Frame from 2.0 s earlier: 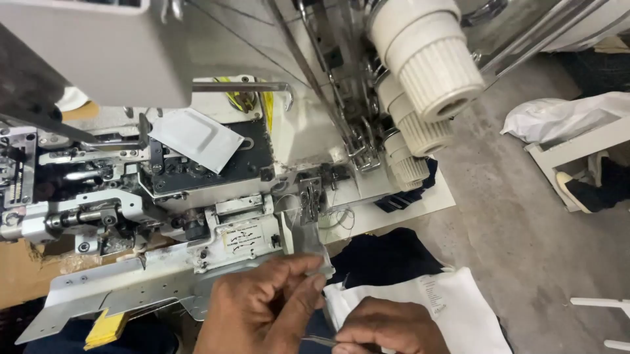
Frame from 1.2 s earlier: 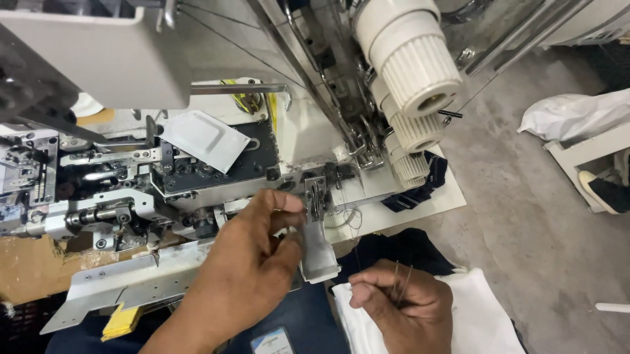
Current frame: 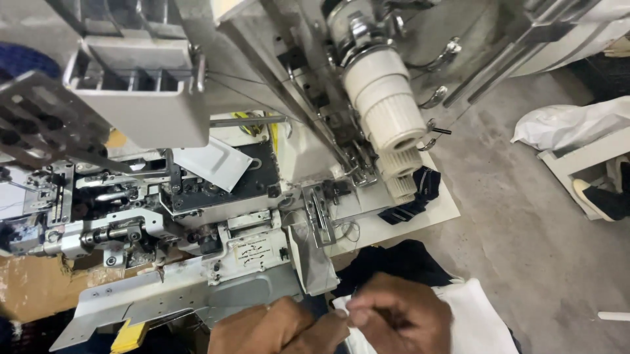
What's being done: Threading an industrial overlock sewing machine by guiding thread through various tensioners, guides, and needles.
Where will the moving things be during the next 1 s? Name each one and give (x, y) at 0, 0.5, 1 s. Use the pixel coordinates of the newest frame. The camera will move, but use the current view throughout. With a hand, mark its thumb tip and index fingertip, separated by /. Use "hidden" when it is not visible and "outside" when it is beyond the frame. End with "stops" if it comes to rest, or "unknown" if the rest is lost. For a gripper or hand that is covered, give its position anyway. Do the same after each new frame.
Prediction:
metal tweezers: (399, 282) (395, 269) (382, 310)
thin dark sewing thread: (348, 295) (330, 297) (325, 294)
left hand: (352, 302)/(352, 317) (322, 324)/(318, 311) (317, 289)/(307, 324)
right hand: (349, 311)/(349, 312) (346, 292)/(354, 285) (332, 306)/(332, 286)

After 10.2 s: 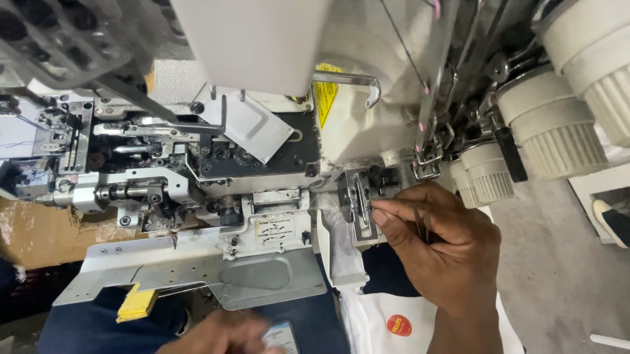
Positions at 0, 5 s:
metal tweezers: (423, 222) (358, 319)
thin dark sewing thread: (368, 204) (264, 339)
left hand: (281, 349)/outside (210, 343)/outside
right hand: (377, 217)/(382, 201) (304, 324)/(311, 308)

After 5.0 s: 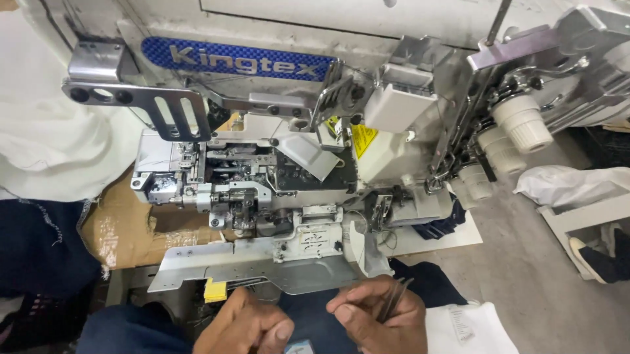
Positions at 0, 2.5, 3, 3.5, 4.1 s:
thin dark sewing thread: (320, 315) (361, 201) (360, 204) (363, 212) (364, 262)
right hand: (347, 307)/(352, 294) (373, 203)/(374, 194) (374, 204)/(379, 190) (389, 245)/(399, 223) (387, 293)/(388, 245)

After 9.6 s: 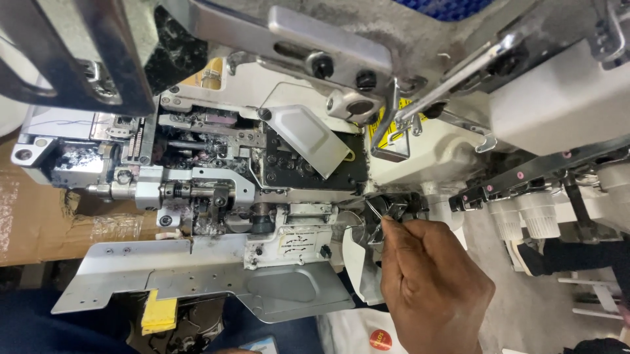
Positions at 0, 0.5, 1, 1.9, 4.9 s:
metal tweezers: (377, 211) (375, 209) (377, 217) (376, 263) (376, 214)
thin dark sewing thread: (354, 214) (354, 214) (352, 215) (359, 241) (353, 217)
right hand: (381, 223)/(388, 222) (383, 221)/(387, 218) (385, 230)/(389, 229) (392, 295)/(392, 268) (388, 215)/(391, 233)

